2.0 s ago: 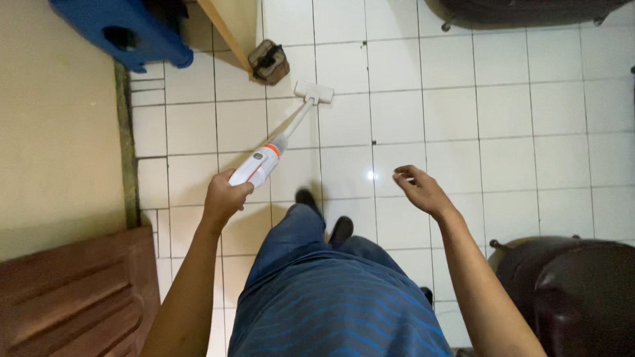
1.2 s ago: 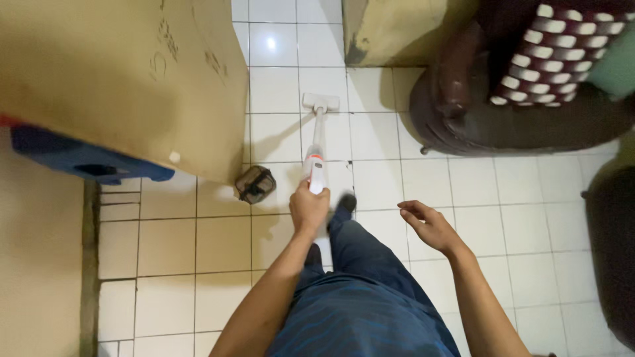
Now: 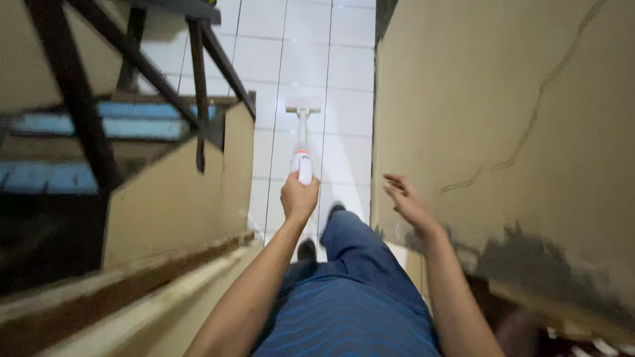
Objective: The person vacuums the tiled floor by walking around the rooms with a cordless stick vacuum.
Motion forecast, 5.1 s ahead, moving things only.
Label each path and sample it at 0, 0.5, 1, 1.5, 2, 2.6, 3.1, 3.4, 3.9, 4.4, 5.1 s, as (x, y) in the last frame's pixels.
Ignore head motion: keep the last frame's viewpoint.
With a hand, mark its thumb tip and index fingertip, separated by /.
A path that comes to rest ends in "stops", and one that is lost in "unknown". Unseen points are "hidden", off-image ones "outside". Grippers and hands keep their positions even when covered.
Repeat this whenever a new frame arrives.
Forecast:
white cordless stick vacuum with orange trim: (302, 148) (305, 11) outside outside outside outside outside outside outside outside outside
left hand: (315, 175)/(305, 174) (314, 32)/(307, 41) outside outside outside outside outside outside outside outside outside
right hand: (387, 186)/(387, 177) (388, 22)/(394, 12) outside outside outside outside outside outside outside outside outside

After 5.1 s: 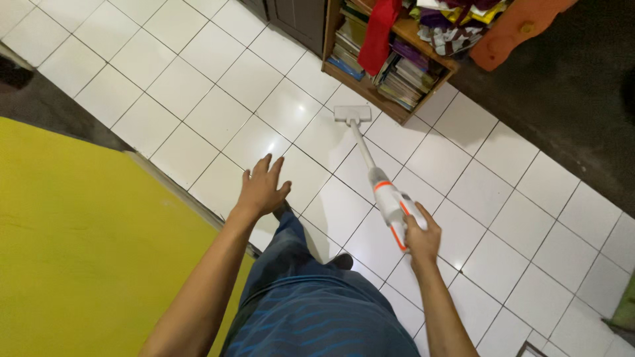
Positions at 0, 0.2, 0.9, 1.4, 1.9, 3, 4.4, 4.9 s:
white cordless stick vacuum with orange trim: (378, 178) (367, 162) (303, 140) (256, 93) (227, 87) outside outside outside
left hand: (289, 184)/(279, 157) (296, 180)/(289, 151) (252, 174)/(239, 147) (218, 146)/(205, 121) (175, 120)/(163, 96) outside outside outside
right hand: (408, 218)/(416, 204) (397, 196)/(406, 184) (338, 166)/(343, 151) (285, 107)/(295, 97) (256, 103)/(268, 94) outside outside outside

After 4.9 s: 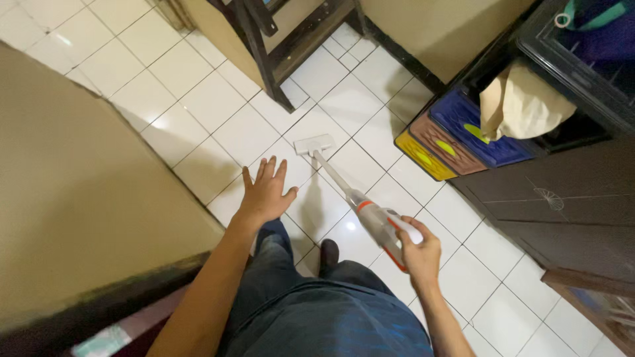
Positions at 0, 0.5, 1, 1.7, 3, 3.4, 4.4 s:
white cordless stick vacuum with orange trim: (356, 198) (346, 127) (352, 134) (346, 110) (318, 87) (305, 109) (301, 112)
left hand: (295, 190)/(281, 161) (263, 125)/(263, 95) (250, 87)/(252, 57) (241, 59)/(244, 34) (208, 40)/(218, 17) (212, 49)/(218, 25) (226, 62)/(239, 42)
right hand: (401, 229)/(403, 215) (368, 152)/(377, 148) (372, 160)/(380, 159) (363, 148)/(370, 142) (315, 116)/(332, 110) (306, 150)/(321, 141) (292, 149)/(311, 142)

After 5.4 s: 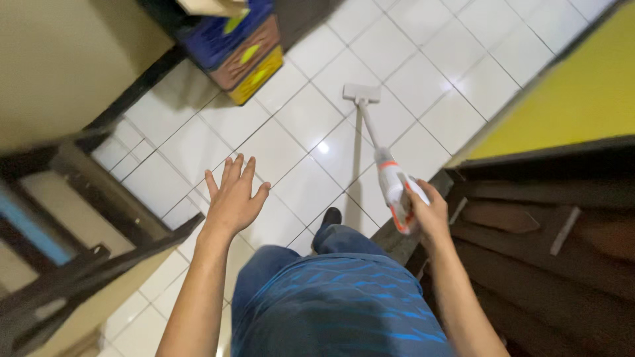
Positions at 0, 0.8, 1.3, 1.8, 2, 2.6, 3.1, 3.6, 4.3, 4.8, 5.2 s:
white cordless stick vacuum with orange trim: (383, 157) (432, 37) outside outside outside outside outside outside outside outside outside
left hand: (269, 187)/(251, 160) (332, 3)/outside outside outside outside outside outside outside outside outside outside
right hand: (409, 189)/(417, 179) (448, 80)/(451, 75) outside outside outside outside outside outside outside outside outside

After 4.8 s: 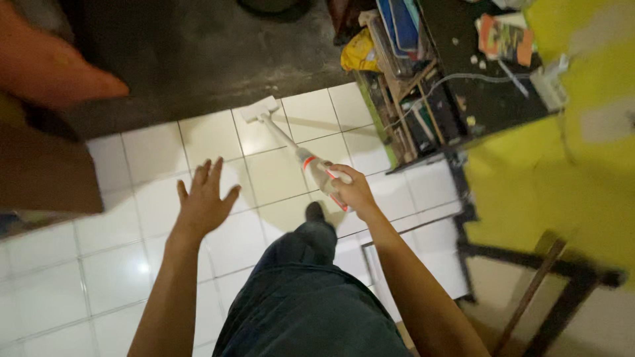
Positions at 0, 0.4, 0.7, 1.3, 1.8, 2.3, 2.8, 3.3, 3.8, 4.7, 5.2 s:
white cordless stick vacuum with orange trim: (305, 157) (336, 169) (280, 128) (253, 129) (155, 220) outside outside outside outside outside outside
left hand: (240, 191)/(219, 161) (229, 198)/(199, 185) (210, 237)/(176, 237) (280, 301)/(258, 322) (213, 351)/outside outside outside outside outside outside outside
right hand: (340, 185)/(334, 173) (402, 182)/(388, 173) (333, 121)/(319, 114) (301, 80)/(284, 85) (178, 163)/(167, 174) outside outside outside outside outside outside

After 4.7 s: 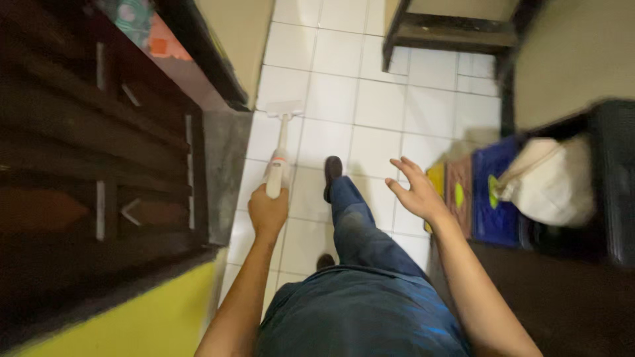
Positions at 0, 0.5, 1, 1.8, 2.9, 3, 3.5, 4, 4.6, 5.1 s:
white cordless stick vacuum with orange trim: (280, 155) outside outside outside outside outside outside outside outside outside
left hand: (282, 187)/(279, 192) (277, 4)/(271, 15) outside outside outside outside outside outside outside outside
right hand: (387, 181)/(392, 159) outside outside outside outside outside outside outside outside outside

